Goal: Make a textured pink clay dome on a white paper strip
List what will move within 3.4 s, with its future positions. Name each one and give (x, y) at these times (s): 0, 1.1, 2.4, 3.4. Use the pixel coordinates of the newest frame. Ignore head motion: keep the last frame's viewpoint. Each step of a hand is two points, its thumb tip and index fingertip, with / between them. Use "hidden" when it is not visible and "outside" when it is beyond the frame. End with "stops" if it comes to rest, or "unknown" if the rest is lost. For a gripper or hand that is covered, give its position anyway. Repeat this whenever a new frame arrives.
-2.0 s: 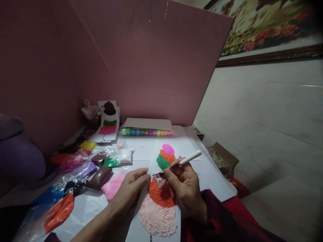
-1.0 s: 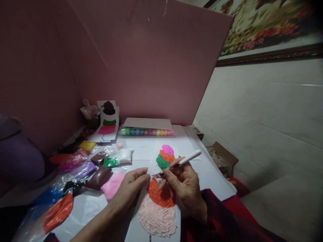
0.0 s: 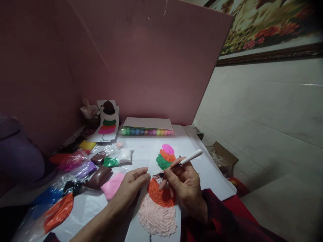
white paper strip with colorful textured clay layers: (161, 189) (155, 182) (145, 168) (152, 171)
small fork with white handle: (179, 164) (199, 152) hidden hidden
left hand: (156, 175)/(161, 171) (148, 169)/(150, 163) (136, 162)/(135, 155) (141, 158)/(139, 163)
right hand: (166, 169)/(171, 167) (182, 155)/(183, 152) (169, 160)/(163, 158) (163, 165)/(161, 159)

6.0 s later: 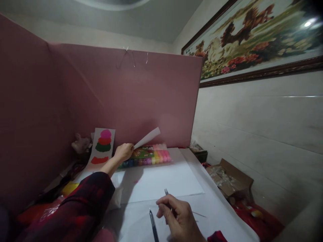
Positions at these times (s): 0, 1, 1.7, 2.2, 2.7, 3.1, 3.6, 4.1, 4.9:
black pen: (154, 227) (168, 211) (172, 204) (160, 219) (174, 218) (174, 220) (173, 222) (173, 202) (155, 200)
blank white paper strip: hidden (135, 221) outside stops
right hand: (161, 204)/(156, 208) (172, 217)/(168, 215) (177, 208)/(171, 201) (162, 211)/(157, 207) (164, 214)/(159, 205) (166, 223)/(159, 205) (165, 221)/(159, 213) (167, 198)/(168, 201) (149, 200)/(148, 197)

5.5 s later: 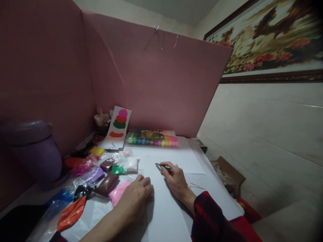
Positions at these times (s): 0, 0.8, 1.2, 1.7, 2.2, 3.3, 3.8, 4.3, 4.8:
black pen: (166, 167) (168, 171) (168, 173) (171, 178) (173, 180) (181, 199) (187, 216) outside outside
right hand: (161, 167)/(159, 165) (163, 170)/(160, 169) (164, 173)/(161, 173) (167, 177)/(165, 182) (169, 180)/(170, 187) (177, 200)/(177, 208) (181, 216)/(183, 228) outside outside

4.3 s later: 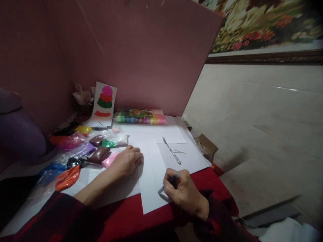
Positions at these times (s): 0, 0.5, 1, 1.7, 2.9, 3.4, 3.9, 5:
black pen: (171, 182) (175, 190) (182, 158) (165, 138) (160, 157) (161, 156) (161, 151) (161, 148)
right hand: (167, 183)/(169, 189) (170, 191)/(173, 198) (176, 155)/(173, 158) (161, 137)/(158, 136) (156, 159)/(152, 154) (156, 158)/(152, 155) (158, 150)/(155, 153) (156, 147)/(155, 152)

